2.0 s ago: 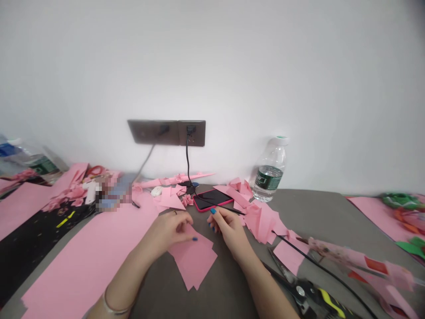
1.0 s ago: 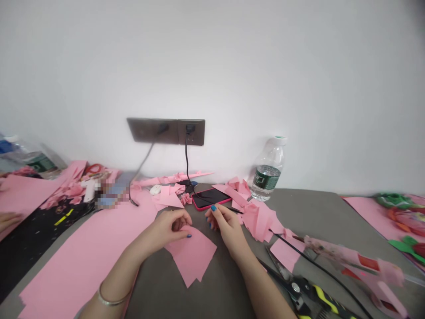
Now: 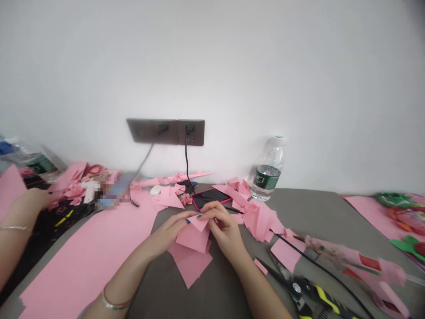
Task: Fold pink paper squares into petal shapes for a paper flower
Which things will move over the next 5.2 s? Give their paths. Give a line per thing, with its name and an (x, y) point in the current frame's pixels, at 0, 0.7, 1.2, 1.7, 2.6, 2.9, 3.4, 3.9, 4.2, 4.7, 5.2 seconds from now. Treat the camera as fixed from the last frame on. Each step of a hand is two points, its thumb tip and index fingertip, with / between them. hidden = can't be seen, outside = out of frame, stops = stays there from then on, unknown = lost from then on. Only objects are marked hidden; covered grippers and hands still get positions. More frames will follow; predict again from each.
pink paper square: (195, 232) (197, 230) (198, 233) (196, 227) (201, 224) (198, 228) (203, 229) (206, 226) stops
left hand: (191, 219)/(200, 214) (199, 222)/(199, 226) (200, 224)/(185, 232) (196, 217)/(181, 227) (197, 220)/(189, 231) (192, 211)/(190, 214) (191, 212)/(194, 209) (191, 212)/(191, 212) (189, 212)/(193, 209) (187, 207)/(194, 206) (192, 214)/(195, 211)
right hand: (208, 216)/(199, 222) (203, 213)/(205, 216) (203, 212)/(201, 218) (202, 213)/(201, 217) (201, 214)/(204, 221) (199, 216)/(203, 225) (204, 219)/(206, 228) (206, 218)/(208, 224) (208, 215)/(205, 223) (208, 215)/(207, 223) (203, 222)/(204, 225)

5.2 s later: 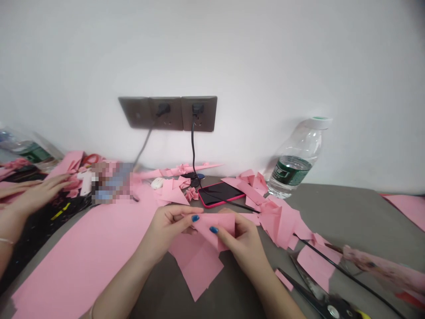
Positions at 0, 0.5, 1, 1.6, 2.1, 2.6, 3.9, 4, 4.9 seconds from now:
pink paper square: (214, 229) (218, 229) (219, 227) (223, 226) (224, 225) (223, 224) (219, 229) (219, 229) (217, 234)
left hand: (199, 215)/(202, 210) (206, 224)/(208, 220) (203, 219)/(208, 215) (201, 220)/(203, 217) (200, 218)/(204, 220) (194, 209)/(197, 224) (199, 223)/(202, 245) (198, 221)/(199, 244) (201, 225)/(192, 253)
right hand: (213, 225)/(213, 227) (214, 220)/(217, 233) (219, 215)/(216, 226) (223, 213)/(220, 221) (226, 213)/(224, 222) (228, 212)/(224, 221) (221, 217)/(219, 226) (220, 217)/(220, 228) (215, 222)/(215, 232)

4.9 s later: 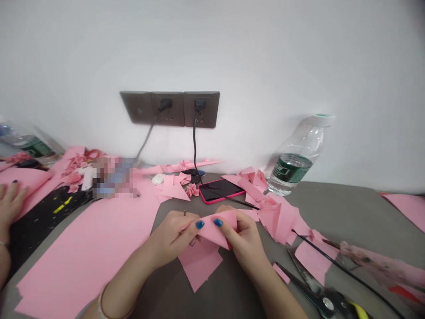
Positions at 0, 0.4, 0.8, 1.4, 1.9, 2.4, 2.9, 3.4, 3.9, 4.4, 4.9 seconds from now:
pink paper square: (216, 228) (216, 227) (216, 225) (214, 225) (214, 234) (210, 236) (206, 254) (207, 245) (215, 234) (218, 224) (208, 217)
left hand: (201, 220)/(192, 246) (201, 221)/(192, 246) (203, 224)/(190, 237) (190, 215)/(183, 235) (176, 199)/(164, 219) (201, 219)/(190, 232) (199, 233)/(191, 241) (209, 228)/(195, 244) (208, 245)/(197, 257) (211, 239)/(193, 249) (193, 210)/(184, 225)
right hand: (214, 217)/(214, 226) (214, 216)/(215, 227) (218, 214)/(219, 225) (217, 213)/(219, 226) (217, 219)/(228, 234) (213, 222)/(219, 237) (205, 230)/(213, 243) (210, 222)/(213, 236) (220, 213)/(224, 225) (227, 205)/(230, 219) (221, 206)/(226, 221)

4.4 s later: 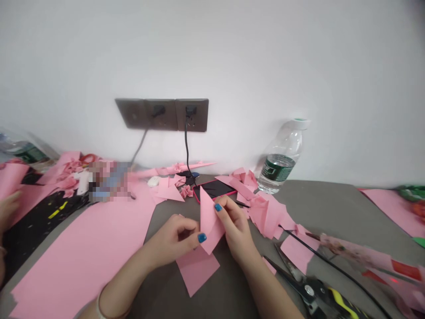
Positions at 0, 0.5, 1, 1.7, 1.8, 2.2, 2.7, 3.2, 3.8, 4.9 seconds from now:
pink paper square: (210, 222) (200, 216) (200, 211) (202, 209) (201, 209) (200, 212) (208, 226) (211, 221) (203, 220) (205, 240)
left hand: (203, 236)/(186, 246) (186, 209)/(177, 224) (183, 205)/(178, 219) (183, 206)/(180, 216) (183, 205)/(179, 216) (190, 208)/(182, 223) (199, 219)/(187, 237) (198, 220)/(190, 237) (193, 215)/(179, 229) (196, 221)/(178, 233)
right hand: (217, 204)/(221, 217) (212, 205)/(217, 219) (213, 203)/(216, 216) (217, 202)/(219, 215) (216, 202)/(219, 215) (212, 205)/(215, 218) (199, 221)/(205, 228) (202, 216)/(202, 219) (228, 198)/(223, 198) (218, 202)/(222, 219)

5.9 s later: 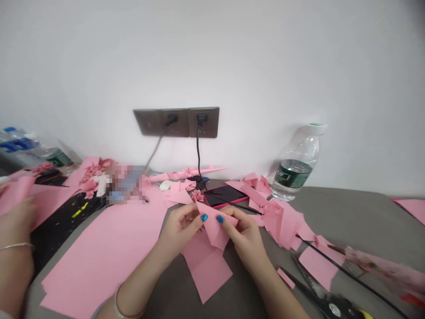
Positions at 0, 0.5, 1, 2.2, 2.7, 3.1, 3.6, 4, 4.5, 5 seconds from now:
pink paper square: (216, 226) (225, 223) (224, 224) (224, 227) (223, 227) stops
left hand: (207, 214)/(207, 220) (209, 217)/(209, 212) (208, 215)/(211, 216) (210, 221)/(212, 217) (210, 222)/(213, 219) (208, 223)/(211, 224) (202, 221)/(186, 235) (201, 221)/(190, 241) (200, 217)/(192, 238) (209, 221)/(201, 246)
right hand: (218, 215)/(218, 223) (226, 213)/(225, 218) (225, 214)/(224, 224) (218, 216)/(220, 229) (218, 216)/(218, 227) (218, 216)/(220, 228) (217, 218)/(222, 232) (216, 219)/(222, 232) (219, 217)/(226, 231) (221, 216)/(226, 231)

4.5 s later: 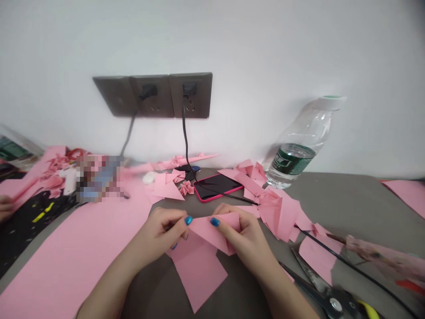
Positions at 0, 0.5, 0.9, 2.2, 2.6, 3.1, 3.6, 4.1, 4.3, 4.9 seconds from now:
pink paper square: (216, 230) (217, 232) (217, 228) (213, 231) (213, 228) (205, 243) (204, 254) (207, 261) (209, 259) (216, 262)
left hand: (189, 217)/(180, 242) (200, 221)/(191, 251) (204, 224)/(196, 252) (203, 214)/(196, 239) (198, 208)/(191, 229) (193, 207)/(182, 225) (196, 210)/(188, 226) (202, 217)/(203, 229) (204, 218)/(207, 227) (214, 227)/(203, 244)
right hand: (212, 216)/(220, 232) (214, 215)/(221, 231) (216, 213)/(221, 229) (210, 216)/(214, 221) (213, 213)/(214, 220) (205, 225)/(219, 234) (207, 234)/(221, 239) (207, 235)/(206, 245) (208, 230)/(203, 240) (216, 213)/(222, 225)

